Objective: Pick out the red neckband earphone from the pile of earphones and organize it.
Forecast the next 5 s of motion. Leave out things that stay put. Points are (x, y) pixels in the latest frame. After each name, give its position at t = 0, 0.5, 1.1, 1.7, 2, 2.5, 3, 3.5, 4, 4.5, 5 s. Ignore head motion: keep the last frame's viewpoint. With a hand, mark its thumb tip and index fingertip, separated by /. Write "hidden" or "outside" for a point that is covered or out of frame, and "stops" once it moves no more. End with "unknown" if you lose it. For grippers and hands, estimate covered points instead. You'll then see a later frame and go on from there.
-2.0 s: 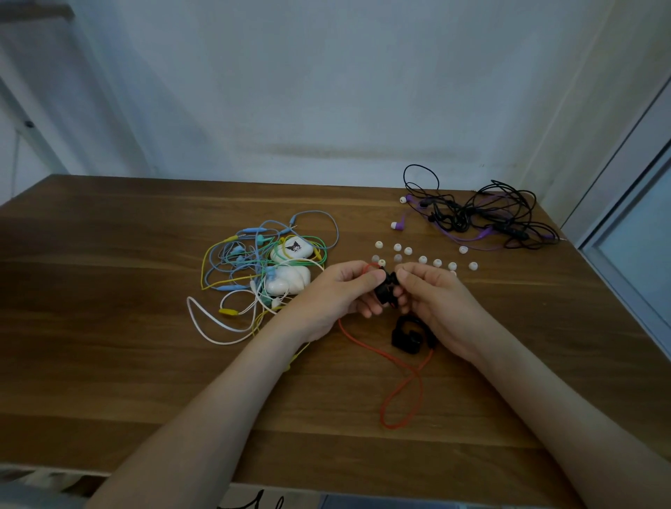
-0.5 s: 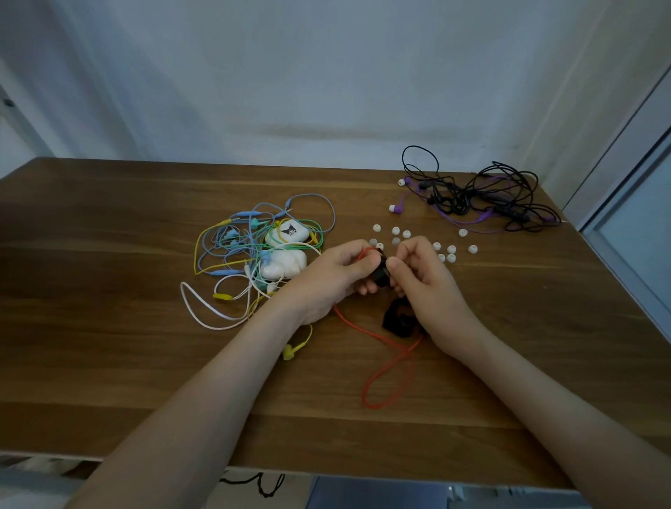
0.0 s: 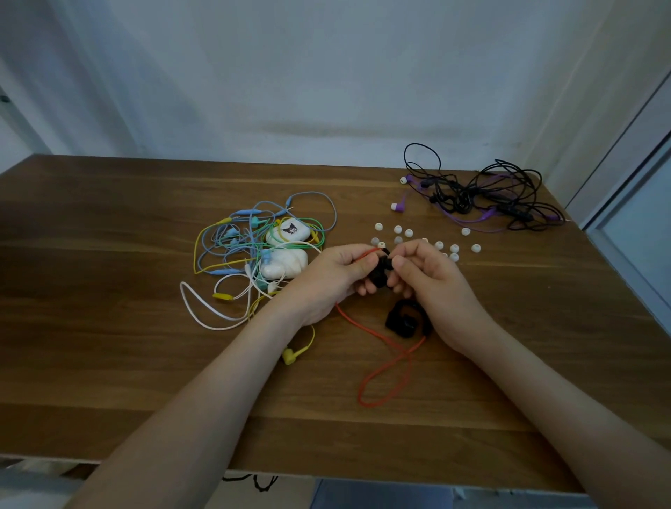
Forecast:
red neckband earphone with black ear hooks: (386, 302) (386, 304) (380, 305) (379, 303) (377, 302) (381, 298) (383, 284) (386, 293) (381, 281) stops
left hand: (377, 258)/(394, 260) (394, 262)/(397, 272) (367, 252)/(383, 273) (370, 255)/(387, 266) (364, 251)/(380, 269) (370, 257)/(380, 271) (381, 262)/(382, 258) (385, 266)/(405, 256) (401, 266)/(395, 273) (389, 262)/(396, 267) (388, 266)/(393, 276)
right hand: (393, 259)/(384, 259) (390, 262)/(386, 265) (400, 267)/(375, 241) (403, 270)/(394, 265) (393, 274)/(394, 282) (386, 293)/(392, 296) (400, 250)/(403, 251) (412, 243)/(415, 250) (397, 254)/(392, 254) (409, 262)/(392, 253) (399, 268)/(390, 268)

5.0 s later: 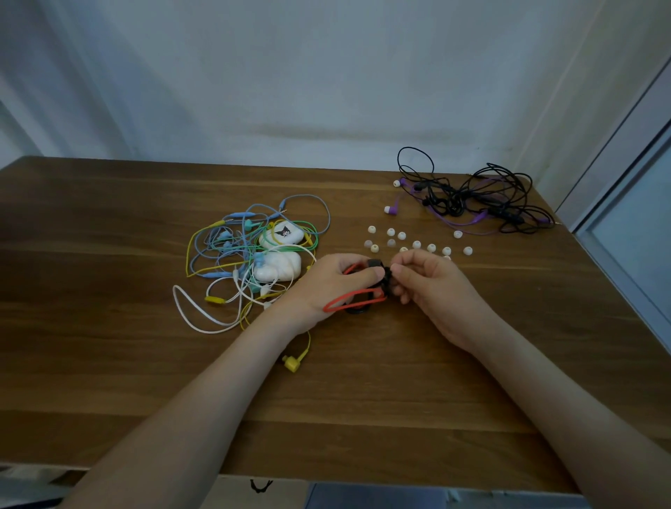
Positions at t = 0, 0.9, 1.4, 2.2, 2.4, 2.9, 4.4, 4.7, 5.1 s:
red neckband earphone with black ear hooks: (371, 285) (371, 284) (369, 284) (367, 285) (369, 286) (371, 285) (368, 284) (365, 285) (357, 287)
right hand: (391, 271)/(382, 270) (391, 266)/(384, 270) (392, 267)/(385, 269) (389, 268)/(384, 270) (387, 268)/(385, 270) (391, 266)/(382, 267) (388, 269)/(376, 262) (380, 278)/(374, 265) (361, 304)/(393, 224)

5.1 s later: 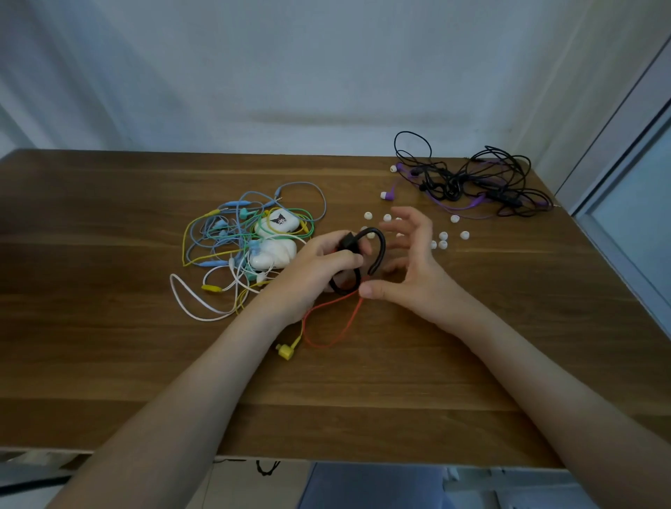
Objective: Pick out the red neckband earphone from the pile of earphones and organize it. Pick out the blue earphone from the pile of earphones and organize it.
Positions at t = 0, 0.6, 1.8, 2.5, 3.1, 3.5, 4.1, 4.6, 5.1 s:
red neckband earphone with black ear hooks: (351, 273) (420, 165) (470, 176) (460, 187) stops
blue wired earphone: (241, 220) (241, 220) (241, 220) (241, 243) (212, 153) (237, 120) (130, 82) (204, 150) (188, 144)
green wired earphone: (273, 229) (273, 229) (273, 229) (273, 229) (273, 229) (273, 229) (273, 229) (262, 201) (258, 199)
left hand: (364, 258)/(371, 255) (439, 137)/(440, 149) (473, 176)/(453, 182) (258, 213)/(247, 181) outside/(167, 19) (178, 91)/(134, 102) outside (198, 104)/(193, 133) (131, 75)/(150, 106)
right hand: (356, 290)/(388, 209) (439, 178)/(416, 189) (498, 160)/(490, 158) (281, 214)/(279, 173) (207, 163)/(213, 192) (226, 94)/(237, 123) (236, 163)/(239, 186) (188, 131)/(191, 150) (209, 126)/(209, 144)

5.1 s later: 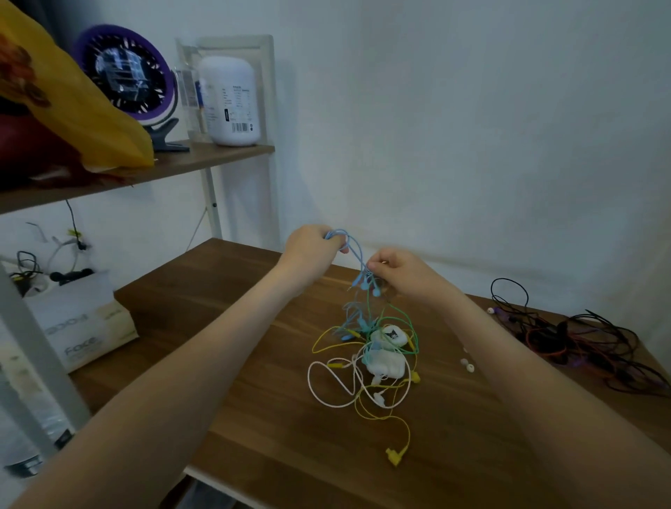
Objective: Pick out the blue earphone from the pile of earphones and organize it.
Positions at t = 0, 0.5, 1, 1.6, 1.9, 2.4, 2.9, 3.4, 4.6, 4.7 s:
blue wired earphone: (360, 275) (349, 273) (351, 277) (361, 315) (361, 313) (348, 306) (355, 294) (358, 291) (365, 306) (365, 309)
left hand: (342, 233)/(347, 251) (331, 228)/(340, 244) (320, 244)/(326, 257) (349, 310)/(355, 274) (375, 296)/(372, 293) (351, 268)/(347, 279) (352, 256)/(347, 267) (320, 245)/(324, 255) (374, 277)/(367, 276) (374, 279)/(368, 279)
right hand: (370, 263)/(366, 274) (363, 269)/(352, 268) (382, 279)/(378, 266) (387, 284)/(381, 284) (379, 278)/(377, 281) (376, 273)/(375, 278) (381, 277)/(386, 283) (398, 277)/(395, 284) (383, 286)/(376, 280) (382, 288)/(375, 286)

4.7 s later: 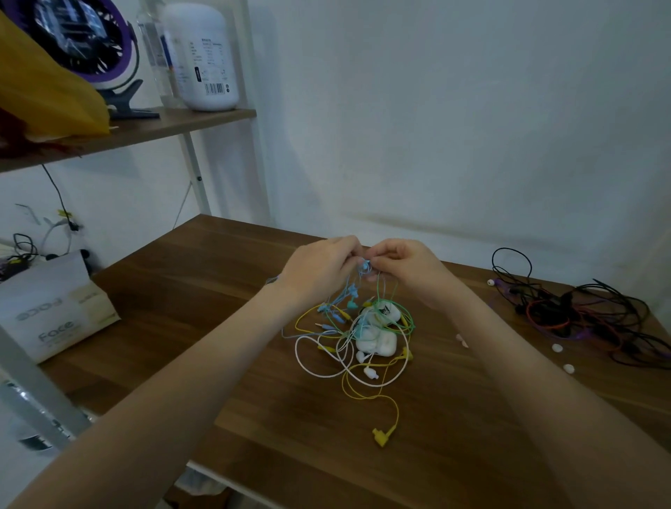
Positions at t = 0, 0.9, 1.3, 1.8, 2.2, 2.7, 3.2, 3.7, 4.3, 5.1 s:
blue wired earphone: (353, 285) (359, 285) (355, 284) (352, 292) (362, 276) (342, 276) (323, 271) (327, 281) (339, 283) (325, 280)
green wired earphone: (377, 306) (381, 307) (381, 307) (380, 309) (382, 307) (384, 301) (378, 308) (378, 310) (384, 321) (384, 321)
left hand: (362, 254)/(356, 253) (367, 258)/(360, 261) (362, 252)/(356, 252) (367, 260)/(361, 262) (369, 274)/(352, 250) (327, 234)/(328, 246) (308, 224)/(317, 228) (320, 243)/(325, 249) (322, 254)/(326, 255) (311, 237)/(320, 258)
right hand: (372, 263)/(363, 260) (373, 253)/(368, 261) (371, 244)/(368, 250) (372, 249)/(365, 253) (393, 232)/(383, 239) (379, 254)/(384, 249) (373, 266)/(368, 280) (371, 249)/(360, 262) (383, 243)/(381, 256) (361, 273)/(344, 280)

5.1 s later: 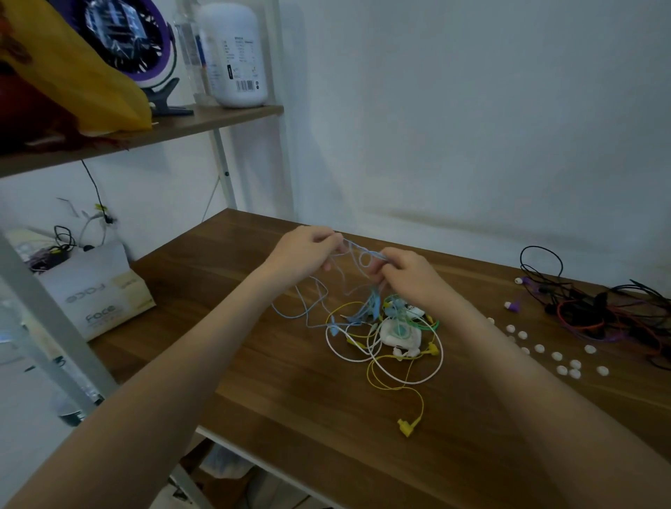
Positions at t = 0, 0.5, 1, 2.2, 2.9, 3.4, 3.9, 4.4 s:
blue wired earphone: (351, 273) (358, 276) (353, 265) (378, 269) (364, 260) (354, 256) (378, 256) (349, 249)
left hand: (339, 230)/(347, 251) (318, 266)/(311, 286) (301, 195)/(303, 215) (396, 245)/(387, 254) (361, 205)/(345, 223) (341, 198)/(331, 221) (405, 256)/(390, 247) (358, 181)/(353, 211)
right hand: (386, 267)/(369, 273) (412, 247)/(401, 266) (421, 265)/(405, 279) (406, 234)/(399, 246) (413, 229)/(395, 244) (417, 229)/(411, 257) (382, 190)/(369, 195) (360, 228)/(360, 222)

